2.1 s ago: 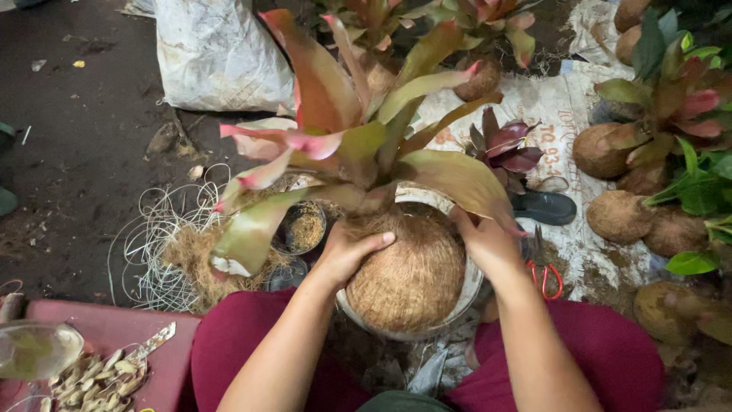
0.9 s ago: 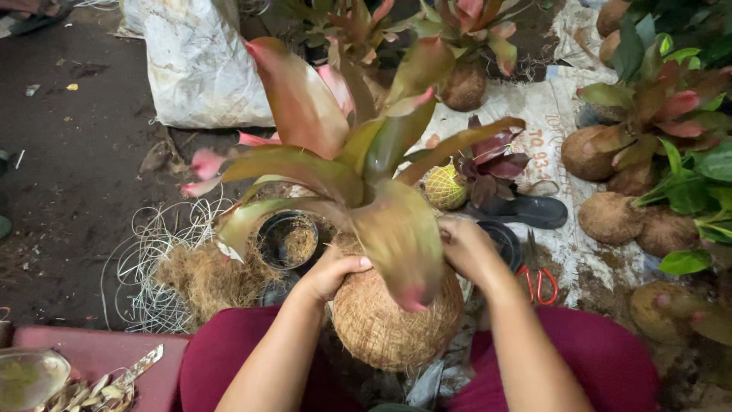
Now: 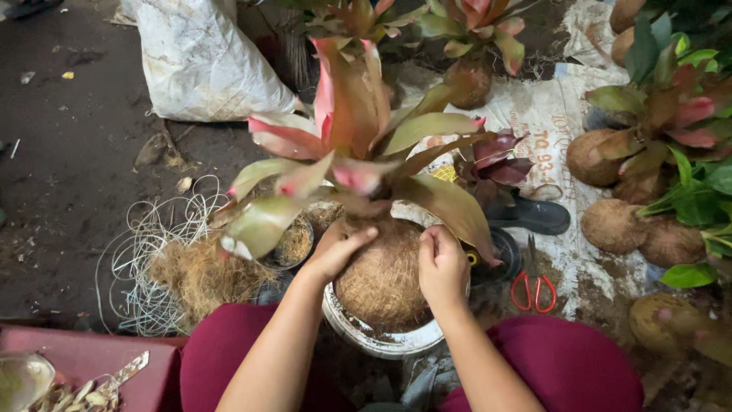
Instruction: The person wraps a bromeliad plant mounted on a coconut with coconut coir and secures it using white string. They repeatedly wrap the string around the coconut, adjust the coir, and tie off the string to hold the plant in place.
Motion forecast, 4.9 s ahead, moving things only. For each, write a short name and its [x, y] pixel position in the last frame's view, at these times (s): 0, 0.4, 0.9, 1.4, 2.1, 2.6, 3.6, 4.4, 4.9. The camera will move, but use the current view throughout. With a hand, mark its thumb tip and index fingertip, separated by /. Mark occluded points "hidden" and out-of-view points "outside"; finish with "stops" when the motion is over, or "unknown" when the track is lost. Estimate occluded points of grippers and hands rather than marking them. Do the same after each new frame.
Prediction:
bromeliad with coir-wrapped ball: [383, 265] [379, 262] [361, 276] [362, 261] [360, 255] [363, 263] [375, 256] [380, 254] [379, 261]
left hand: [372, 232]/[370, 211] [381, 267]/[348, 229] [361, 244]/[351, 218] [357, 231]/[352, 220] [342, 216]/[345, 214] [321, 218]/[355, 228] [314, 220]/[360, 222] [314, 228]/[363, 220] [318, 215]/[358, 218]
right hand: [426, 234]/[424, 237] [420, 236]/[421, 236] [388, 261]/[387, 248] [351, 337]/[349, 340] [402, 292]/[400, 273] [436, 243]/[409, 227] [447, 255]/[429, 211] [462, 234]/[418, 218] [479, 243]/[436, 210]

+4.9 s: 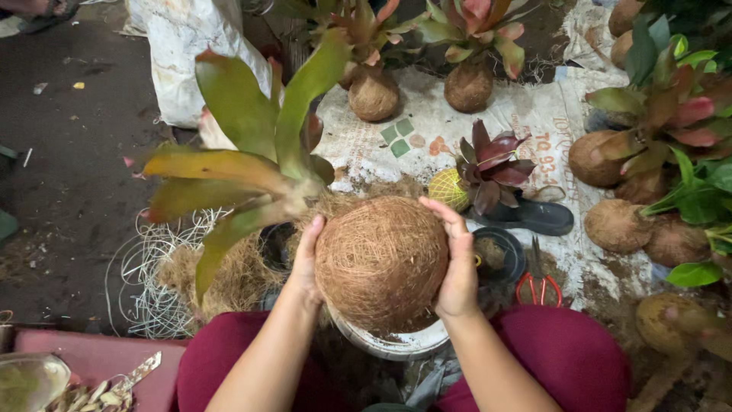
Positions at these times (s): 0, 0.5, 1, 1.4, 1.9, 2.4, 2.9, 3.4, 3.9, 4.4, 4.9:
bromeliad with coir-wrapped ball: [377, 259] [373, 257] [370, 255] [366, 245] [362, 233] [364, 238] [357, 234] [356, 234] [380, 240] [380, 243] [361, 235]
left hand: [316, 216]/[356, 218] [316, 222]/[359, 222] [317, 224]/[358, 225] [308, 210]/[344, 211] [304, 204]/[342, 201] [307, 209]/[345, 207] [298, 208]/[338, 203] [297, 209]/[337, 202] [323, 209]/[360, 207] [326, 214]/[359, 213] [297, 208]/[337, 201]
right hand: [472, 235]/[430, 205] [449, 222]/[422, 207] [424, 242]/[419, 207] [444, 239]/[431, 224] [416, 344]/[406, 347] [401, 410]/[409, 402] [487, 339]/[501, 344] [471, 311]/[476, 301] [394, 327]/[394, 324] [453, 377]/[454, 387] [453, 354]/[464, 377]

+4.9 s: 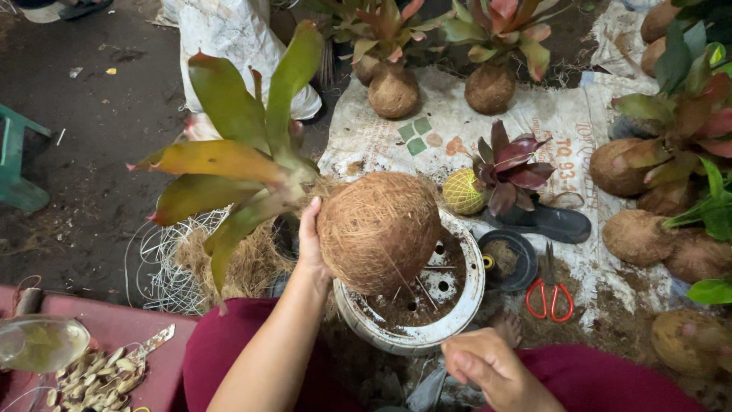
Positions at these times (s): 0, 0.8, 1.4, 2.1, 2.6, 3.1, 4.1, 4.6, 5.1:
bromeliad with coir-wrapped ball: [375, 229] [402, 240] [398, 245] [404, 247] [402, 265] [401, 271] [396, 274] [401, 275] [407, 279]
left hand: [315, 197]/[354, 194] [351, 230]/[358, 218] [346, 222]/[375, 216] [357, 228]/[354, 213] [376, 231]/[379, 220] [382, 233]/[384, 223] [385, 231]/[390, 222] [388, 233]/[390, 221] [397, 248]/[393, 229]
right hand: [462, 354]/[470, 378] [319, 389]/[345, 389] [354, 370]/[368, 370] [407, 292]/[409, 283] [404, 270]/[403, 262] [420, 242]/[419, 242] [406, 267]/[409, 259] [420, 242]/[420, 242] [424, 224]/[413, 211]

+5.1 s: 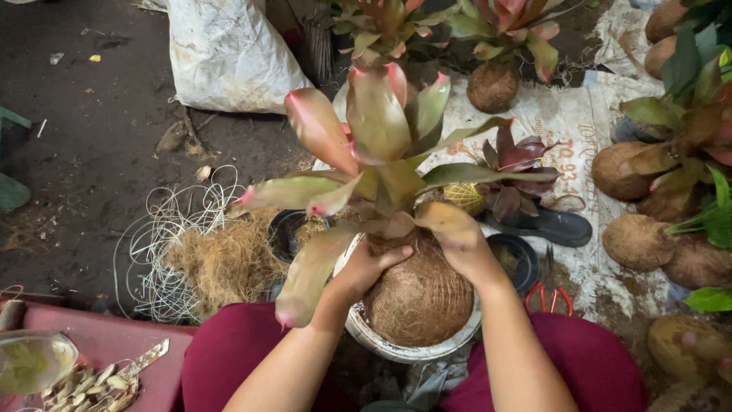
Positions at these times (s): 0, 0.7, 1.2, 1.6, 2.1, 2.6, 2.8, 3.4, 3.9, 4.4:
left hand: [407, 252]/[402, 232] [400, 247]/[401, 231] [398, 245]/[398, 230] [405, 248]/[403, 235] [409, 249]/[405, 235] [403, 239]/[398, 226] [400, 239]/[394, 218] [400, 233]/[395, 215] [392, 224]/[395, 221] [390, 224]/[395, 222]
right hand: [435, 228]/[425, 214] [478, 227]/[474, 222] [501, 219]/[478, 222] [480, 209]/[459, 220] [460, 239]/[465, 229] [431, 263]/[412, 264] [366, 305]/[367, 296] [448, 274]/[450, 257] [408, 324]/[411, 305] [429, 338]/[424, 322]

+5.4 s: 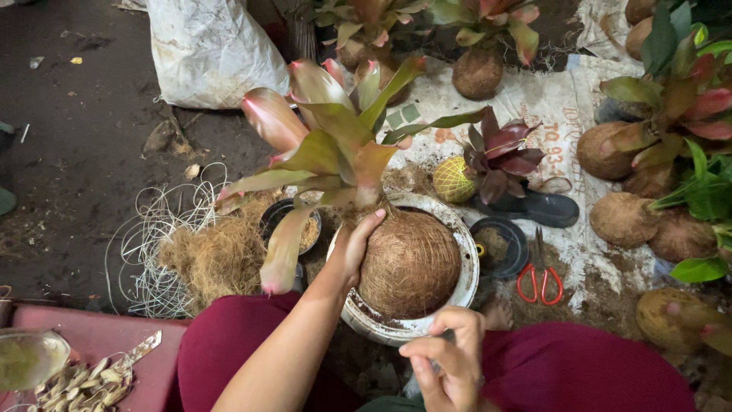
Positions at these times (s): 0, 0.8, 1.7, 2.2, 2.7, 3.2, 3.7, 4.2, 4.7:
bromeliad with coir-wrapped ball: [406, 259] [402, 256] [406, 258] [407, 262] [407, 258] [403, 257] [402, 256] [391, 248] [383, 245]
left hand: [380, 212]/[389, 212] [368, 206]/[381, 212] [380, 226]/[380, 217] [383, 240]/[381, 217] [368, 230]/[369, 218] [367, 227]/[370, 212] [359, 232]/[367, 212] [357, 217]/[369, 215] [346, 208]/[370, 217]
right hand: [411, 350]/[409, 343] [375, 385]/[368, 387] [302, 370]/[304, 361] [294, 362]/[293, 353] [327, 391]/[333, 383] [370, 385]/[381, 382] [397, 355]/[400, 358] [410, 401]/[411, 397] [433, 380]/[440, 385]

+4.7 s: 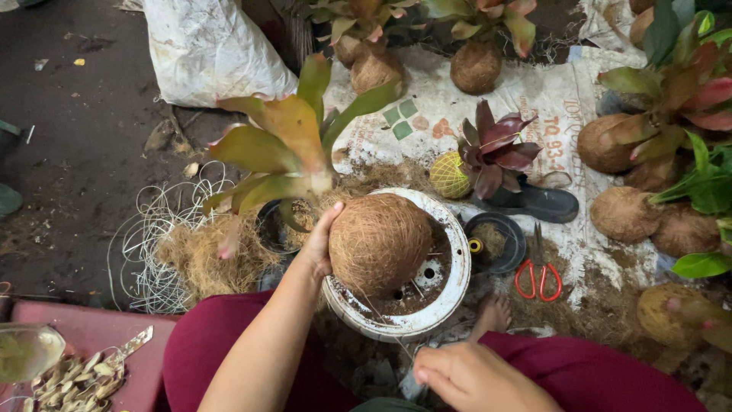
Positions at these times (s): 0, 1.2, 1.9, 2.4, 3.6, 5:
bromeliad with coir-wrapped ball: [377, 240] [383, 242] [388, 257] [402, 299] [374, 248] [391, 284]
left hand: [338, 204]/[364, 212] [327, 202]/[361, 204] [337, 211]/[369, 215] [394, 261]/[397, 246] [318, 205]/[342, 205] [387, 238]/[392, 207]
right hand: [423, 377]/[430, 381] [479, 262]/[477, 263] [457, 259]/[455, 251] [424, 235]/[427, 241] [430, 292]/[424, 286] [410, 251]/[416, 247]

